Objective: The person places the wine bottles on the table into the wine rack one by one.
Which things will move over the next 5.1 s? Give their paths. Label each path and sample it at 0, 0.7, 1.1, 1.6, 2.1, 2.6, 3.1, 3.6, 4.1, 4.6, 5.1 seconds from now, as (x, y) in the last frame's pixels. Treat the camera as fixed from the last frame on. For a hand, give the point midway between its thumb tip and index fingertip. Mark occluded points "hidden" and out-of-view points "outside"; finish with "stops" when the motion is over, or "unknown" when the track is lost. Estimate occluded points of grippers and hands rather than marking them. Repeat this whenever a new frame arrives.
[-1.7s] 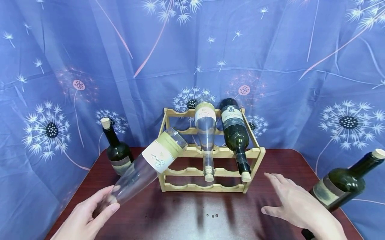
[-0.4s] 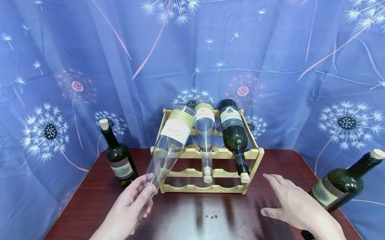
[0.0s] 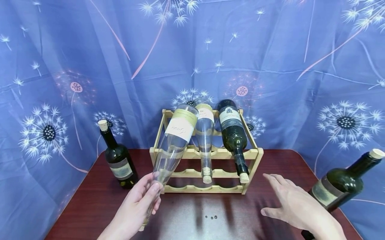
clear wine bottle with white and yellow label: (171, 151) (173, 148) (174, 145) (174, 142) (175, 140) (175, 137) (175, 135) stops
left hand: (163, 179) (169, 175) (171, 175) (169, 168) (170, 165) (170, 161) (170, 159) (170, 158) (169, 158) (169, 158) (162, 161)

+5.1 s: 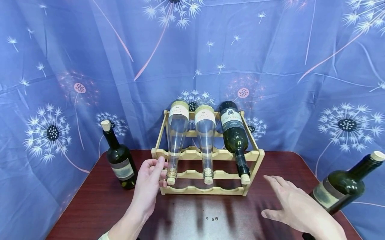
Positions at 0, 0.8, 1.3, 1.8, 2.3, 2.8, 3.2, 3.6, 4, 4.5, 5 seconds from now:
left hand: (164, 161) (143, 162) (135, 161) (124, 160) (121, 159) (122, 160) (122, 160) (121, 160) (120, 161) (120, 160) (123, 163)

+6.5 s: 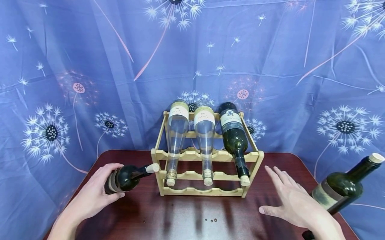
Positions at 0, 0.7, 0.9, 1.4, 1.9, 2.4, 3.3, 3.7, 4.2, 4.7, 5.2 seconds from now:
dark green wine bottle with cork: (123, 180) (126, 185) (128, 187) (134, 190) (141, 194) (149, 196) (164, 202) (171, 205) (179, 209) (188, 214) (193, 215)
left hand: (125, 182) (129, 187) (132, 188) (138, 191) (144, 194) (151, 196) (167, 202) (173, 204) (183, 208) (190, 213) (195, 215)
right hand: (264, 186) (264, 187) (264, 187) (263, 190) (259, 195) (255, 197) (246, 200) (240, 203) (233, 206) (226, 211) (223, 218)

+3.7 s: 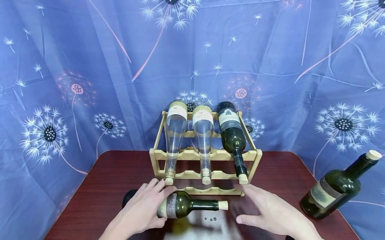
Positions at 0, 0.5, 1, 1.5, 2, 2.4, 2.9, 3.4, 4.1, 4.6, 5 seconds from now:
dark green wine bottle with cork: (170, 205) (178, 209) (187, 213) (192, 214) (196, 215) (197, 214) (200, 213) (205, 213) (207, 208) (209, 205) (209, 202)
left hand: (172, 204) (182, 207) (189, 212) (194, 214) (198, 214) (199, 213) (198, 212) (192, 209) (171, 201) (164, 198) (159, 197)
right hand: (238, 201) (232, 205) (225, 210) (222, 217) (218, 221) (220, 220) (224, 220) (230, 219) (230, 214) (233, 210) (234, 209)

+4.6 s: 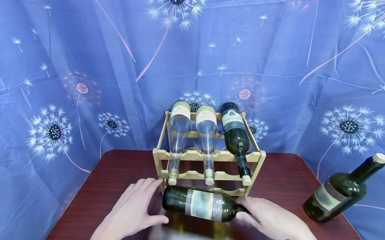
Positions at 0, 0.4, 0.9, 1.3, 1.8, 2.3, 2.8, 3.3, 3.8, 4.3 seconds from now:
dark green wine bottle with cork: (212, 206) (212, 203) (212, 201) (212, 198) (210, 194) (208, 193) (204, 192) (202, 193) (197, 195) (190, 196)
left hand: (167, 198) (162, 197) (156, 195) (155, 195) (153, 193) unknown
right hand: (236, 211) (237, 210) (236, 208) (236, 207) (235, 206) (231, 208) (230, 215) (229, 218) (220, 225) (209, 231)

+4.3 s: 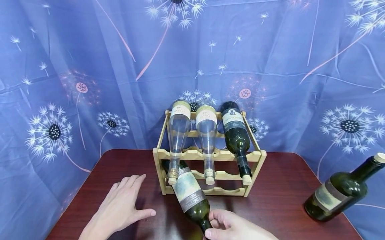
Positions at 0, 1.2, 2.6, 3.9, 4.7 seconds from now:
dark green wine bottle with cork: (190, 195) (181, 183) (177, 169) (181, 158) (181, 157)
right hand: (209, 231) (190, 221) (178, 198) (181, 180) (181, 181)

